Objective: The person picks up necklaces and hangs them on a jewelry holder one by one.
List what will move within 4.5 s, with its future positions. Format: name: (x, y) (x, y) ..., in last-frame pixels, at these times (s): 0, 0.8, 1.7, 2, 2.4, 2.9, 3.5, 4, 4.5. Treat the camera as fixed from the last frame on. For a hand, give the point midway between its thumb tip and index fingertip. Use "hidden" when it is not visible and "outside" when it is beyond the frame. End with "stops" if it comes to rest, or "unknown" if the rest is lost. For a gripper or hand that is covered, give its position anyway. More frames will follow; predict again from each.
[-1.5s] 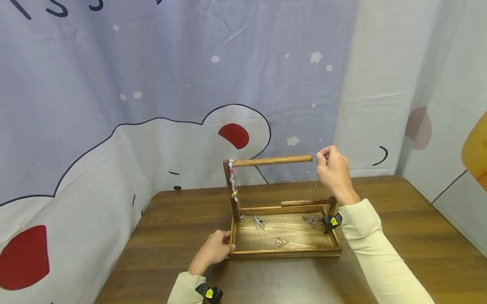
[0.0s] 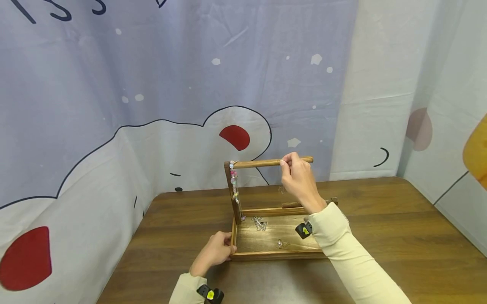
thin gold chain necklace: (282, 181) (259, 182) (246, 183) stops
right hand: (279, 162) (257, 165) (245, 169) (247, 171) (251, 182) (253, 215) (278, 224) (301, 222) (305, 223)

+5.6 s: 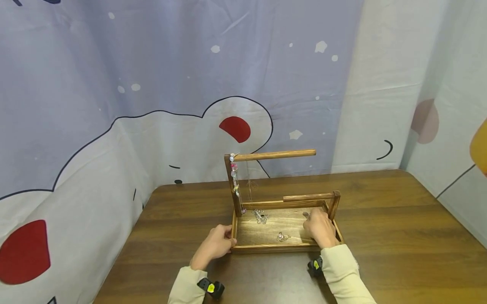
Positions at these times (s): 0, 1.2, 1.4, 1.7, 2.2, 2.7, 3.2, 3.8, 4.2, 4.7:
silver link chain necklace: hidden hidden (298, 219) (297, 221) (295, 222) (293, 225) (291, 222) (290, 217) (286, 211) (280, 201)
right hand: (307, 222) (301, 217) (297, 213) (295, 209) (290, 211) (286, 215) (283, 205) (279, 187) (277, 176) (274, 164)

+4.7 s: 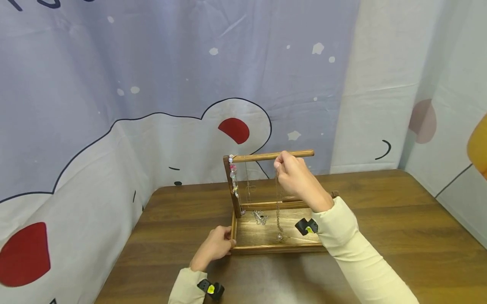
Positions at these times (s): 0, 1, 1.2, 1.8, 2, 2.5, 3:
silver link chain necklace: (278, 201) (287, 191) (290, 189) (307, 183) (307, 181) (316, 179) (311, 176)
right hand: (273, 165) (283, 155) (288, 154) (304, 147) (308, 146) (317, 146) (313, 142)

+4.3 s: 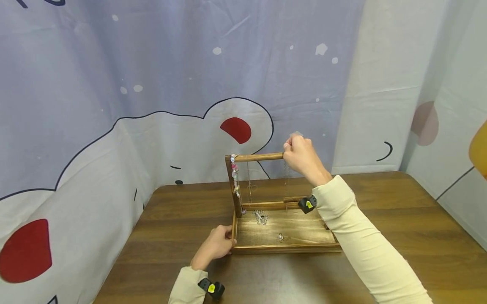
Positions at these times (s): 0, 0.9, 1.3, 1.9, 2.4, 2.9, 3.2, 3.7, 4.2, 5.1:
silver link chain necklace: (286, 179) (266, 183) (260, 183) stops
right hand: (283, 146) (259, 151) (252, 152) (254, 156) (255, 172) (252, 221) (262, 229) (278, 230) (282, 233) (283, 232)

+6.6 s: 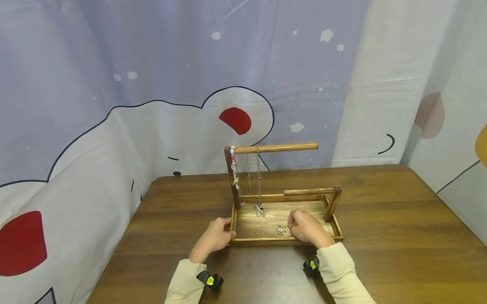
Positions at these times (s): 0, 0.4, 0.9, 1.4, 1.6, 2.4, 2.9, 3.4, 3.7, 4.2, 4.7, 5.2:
fine necklace with round pendant: (282, 230) (282, 230) (282, 229) (282, 228) (282, 227) (279, 228) (276, 229) (272, 228) (273, 224) (274, 214) (275, 203) (278, 193)
right hand: (291, 225) (290, 224) (293, 226) (290, 221) (286, 218) (277, 216) (273, 215) (269, 212) (267, 207) (268, 194) (271, 182) (273, 169)

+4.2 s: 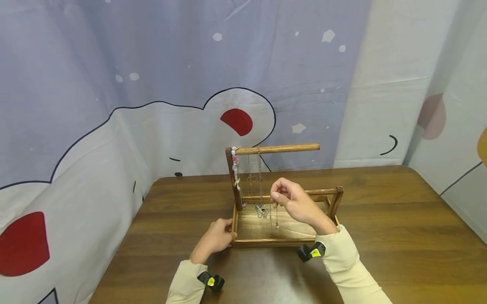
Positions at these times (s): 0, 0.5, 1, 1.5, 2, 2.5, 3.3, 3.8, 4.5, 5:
fine necklace with round pendant: (275, 215) (277, 204) (279, 194) (282, 182) (290, 178) (302, 174) (317, 166) (323, 164) (317, 163) (304, 165)
right hand: (269, 195) (272, 183) (274, 170) (276, 158) (284, 154) (296, 150) (313, 140) (321, 138) (312, 136) (299, 139)

